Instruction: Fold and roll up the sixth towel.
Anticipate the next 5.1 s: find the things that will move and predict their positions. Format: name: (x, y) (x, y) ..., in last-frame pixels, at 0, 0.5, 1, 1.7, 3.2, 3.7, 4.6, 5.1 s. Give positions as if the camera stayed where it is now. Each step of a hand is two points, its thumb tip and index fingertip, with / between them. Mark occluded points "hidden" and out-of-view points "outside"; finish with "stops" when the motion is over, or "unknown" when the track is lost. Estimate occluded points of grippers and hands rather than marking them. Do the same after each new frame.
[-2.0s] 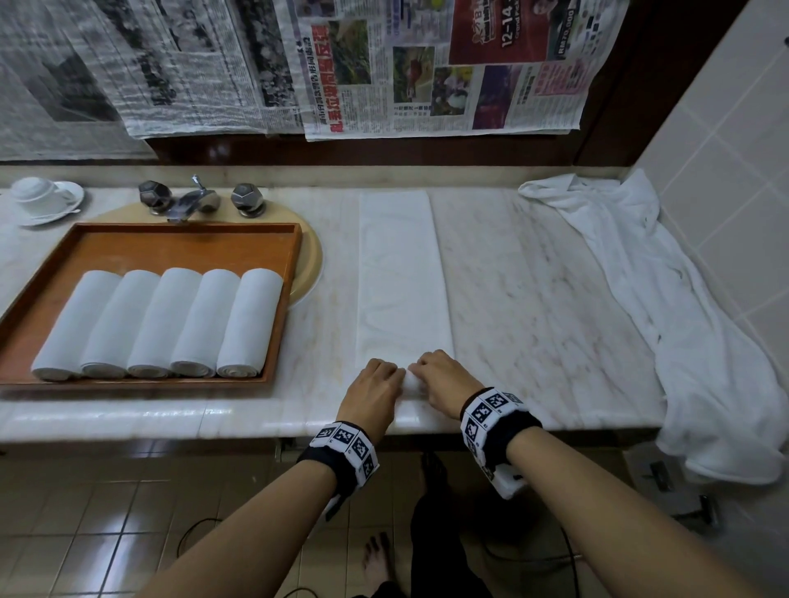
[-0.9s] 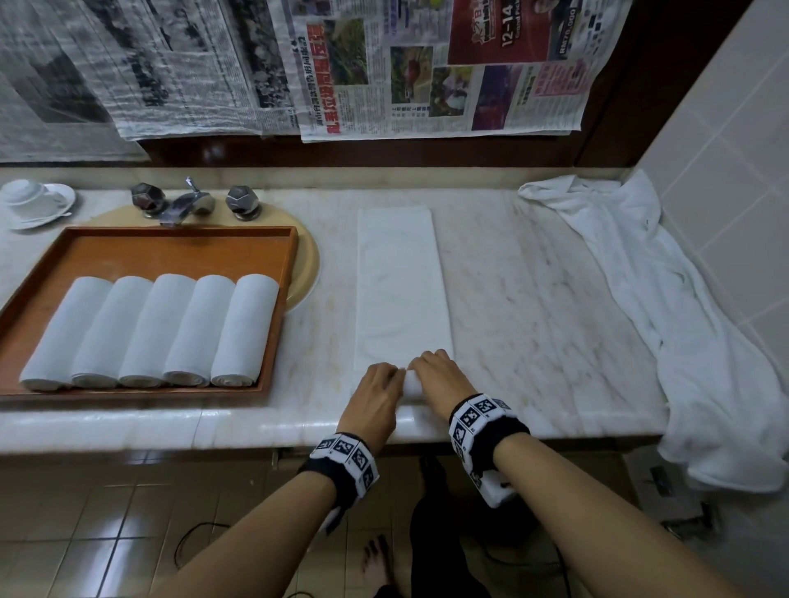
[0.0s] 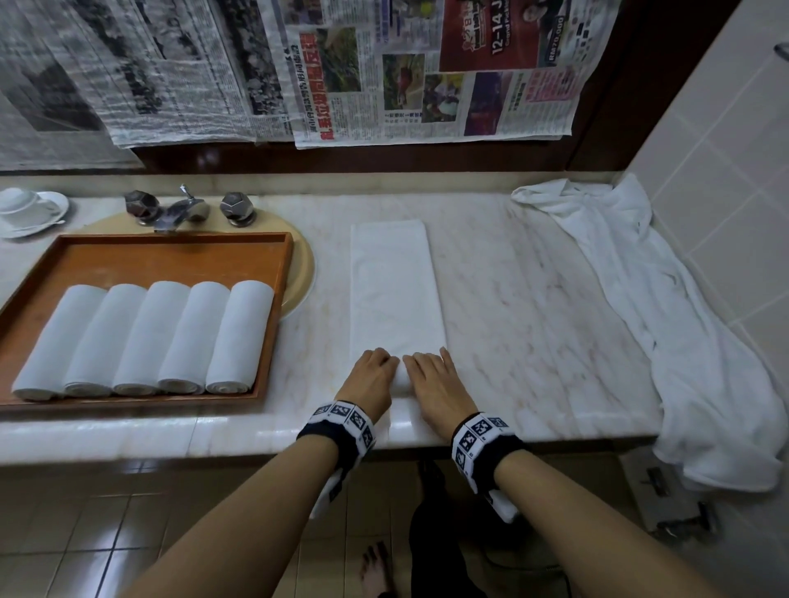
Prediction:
white hand towel: (396, 308) (397, 315) (396, 323) (395, 326) (400, 333) (400, 337) (402, 360) (406, 356)
left hand: (374, 383)/(394, 365) (383, 390)/(399, 369) (376, 410)/(393, 383) (376, 393)/(393, 373) (379, 381)/(393, 361) (382, 374)/(397, 354) (379, 410)/(388, 369) (386, 384)/(387, 349)
right hand: (427, 387)/(408, 358) (407, 409)/(407, 373) (412, 377)/(401, 368) (419, 389)/(411, 370) (417, 366)/(405, 351) (420, 376)/(406, 357) (415, 361)/(407, 352) (435, 403)/(419, 346)

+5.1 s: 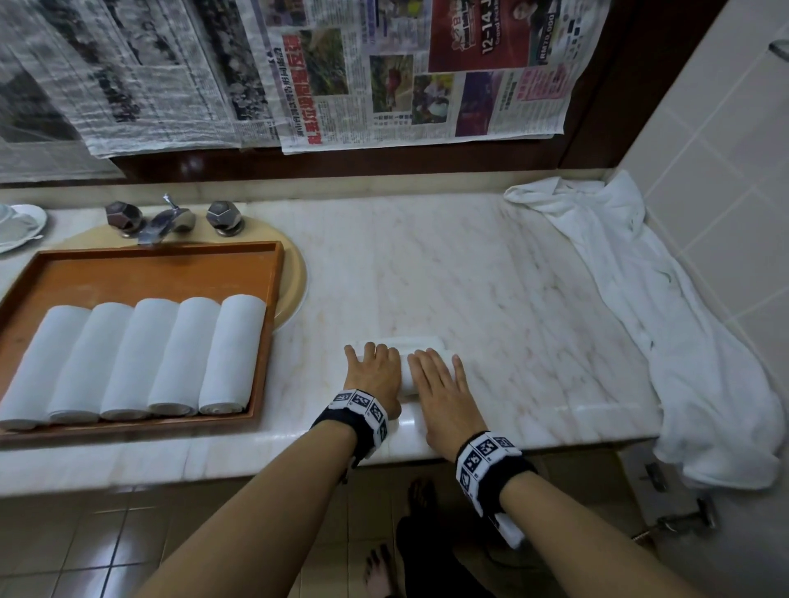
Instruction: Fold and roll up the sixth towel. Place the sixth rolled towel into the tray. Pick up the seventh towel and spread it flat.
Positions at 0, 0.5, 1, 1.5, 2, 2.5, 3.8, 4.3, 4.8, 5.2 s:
white hand towel: (404, 367) (407, 363) (408, 354) (368, 320) (175, 271) (227, 286) (201, 285) stops
white hand towel: hidden hidden hidden hidden hidden hidden hidden (706, 332) (757, 353) (745, 163)
left hand: (385, 396)/(385, 359) (400, 387)/(391, 335) (407, 381)/(392, 333) (359, 339)/(359, 310) (166, 281)/(171, 262) (215, 291)/(221, 283) (255, 270)/(273, 257) (643, 341)/(663, 344) (754, 409)/(753, 389) (736, 44)/(708, 68)
right hand: (435, 414)/(417, 356) (412, 391)/(409, 333) (403, 380)/(412, 337) (360, 349)/(375, 315) (223, 314)/(272, 286) (207, 332)/(258, 307) (284, 293)/(305, 284) (690, 407)/(706, 385) (786, 391)/(778, 388) (786, 153)/outside

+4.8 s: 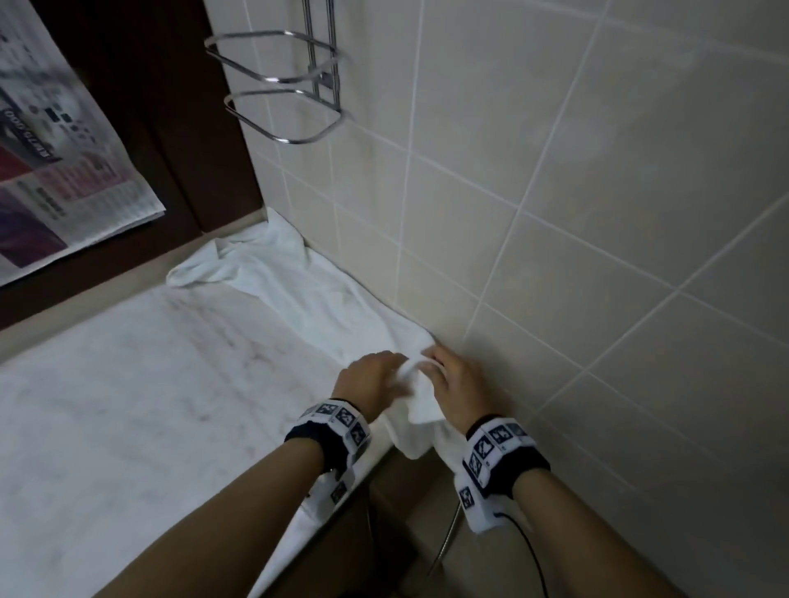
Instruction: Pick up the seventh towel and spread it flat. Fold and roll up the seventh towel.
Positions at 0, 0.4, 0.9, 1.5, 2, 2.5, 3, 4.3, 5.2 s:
white hand towel: (388, 351) (197, 251) outside outside hidden outside (1, 517) (88, 545) (66, 567)
left hand: (416, 392)/(413, 371) (76, 152)/(76, 180) unknown
right hand: (425, 364)/(422, 363) (220, 231)/(195, 171) unknown

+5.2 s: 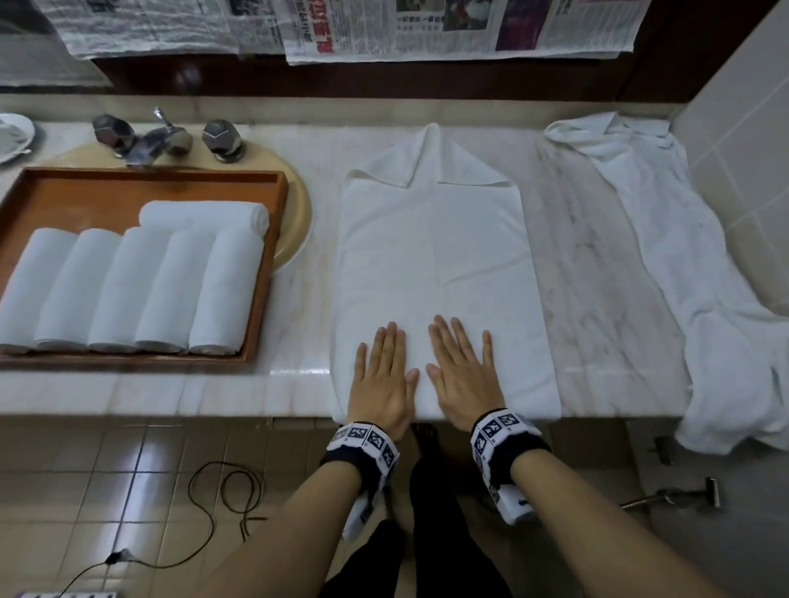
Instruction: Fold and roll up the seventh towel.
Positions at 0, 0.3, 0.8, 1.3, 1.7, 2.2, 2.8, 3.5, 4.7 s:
white hand towel: (438, 290) (439, 296) (436, 291) (433, 295) (434, 290) (440, 278) (449, 257) (440, 240) (438, 247)
left hand: (413, 366)/(396, 330) (353, 377)/(336, 340) (390, 340)/(378, 307) (359, 272)/(330, 259) (395, 237)/(379, 215) (404, 216)/(391, 209) (426, 216)/(417, 187) (419, 160)/(413, 148) (403, 163)/(391, 143)
right hand: (432, 363)/(437, 327) (433, 365)/(436, 329) (479, 346)/(491, 314) (506, 288)/(532, 269) (479, 245)/(490, 219) (486, 224)/(490, 211) (486, 171)/(499, 142) (454, 176)/(457, 153) (462, 166)/(469, 147)

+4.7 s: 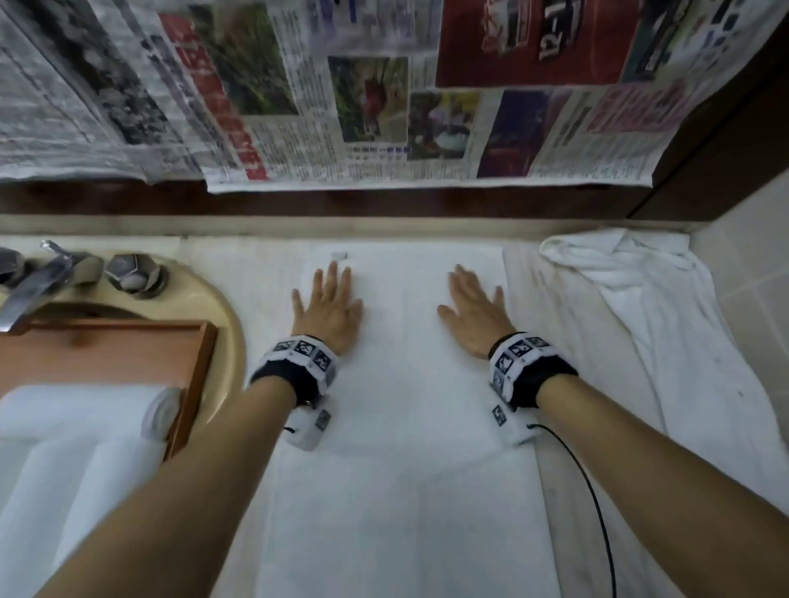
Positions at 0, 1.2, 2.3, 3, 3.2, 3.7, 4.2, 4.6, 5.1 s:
white hand towel: (407, 419) (402, 484) (405, 474) (406, 415) (412, 404) (403, 400) (398, 409) (385, 426) (372, 428)
left hand: (363, 307)/(350, 276) (298, 519)/(278, 474) (354, 452)/(332, 410) (337, 331)/(316, 313) (405, 321)/(402, 294) (332, 316)/(320, 286) (334, 316)/(319, 285) (430, 347)/(407, 373) (385, 323)/(377, 348)
right hand: (437, 314)/(447, 281) (492, 523)/(520, 475) (453, 448)/(479, 406) (463, 345)/(490, 316) (413, 330)/(415, 294) (476, 270)/(497, 247) (445, 257)/(445, 250) (380, 249)/(380, 250) (392, 229)/(379, 242)

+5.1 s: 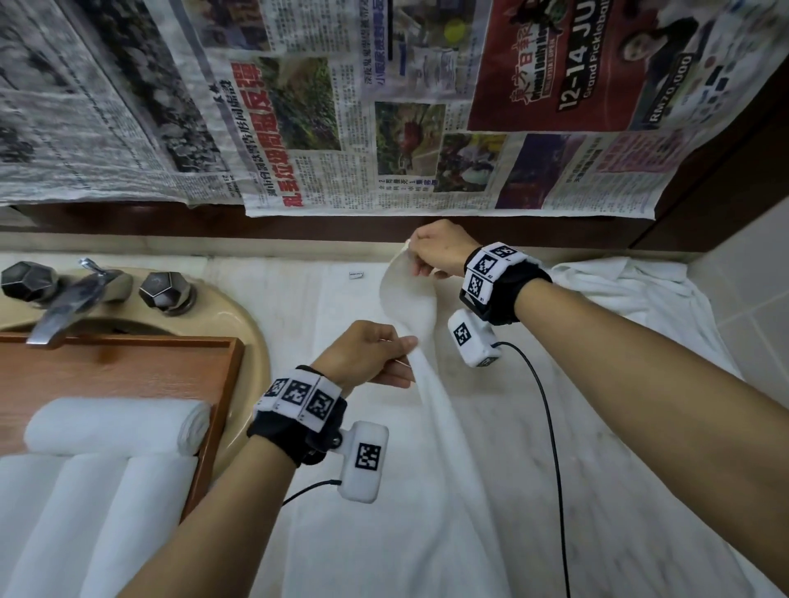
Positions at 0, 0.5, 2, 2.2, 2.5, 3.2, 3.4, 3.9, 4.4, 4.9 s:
white hand towel: (401, 438) (368, 427) (365, 419) (365, 432) (365, 456) (374, 501) (365, 509) (356, 519) (359, 520) (351, 546)
left hand: (415, 337)/(407, 360) (316, 353)/(318, 375) (312, 346)/(310, 369) (314, 341)/(307, 361) (322, 343)/(306, 363) (372, 549)/(384, 544) (330, 566)/(339, 564) outside outside outside
right hand: (418, 249)/(405, 261) (352, 259)/(356, 264) (350, 322)/(340, 290) (348, 337)/(340, 301) (394, 386)/(389, 357) (424, 457)/(400, 411) (421, 475)/(402, 415) (427, 477)/(404, 414) (436, 471)/(409, 417) outside

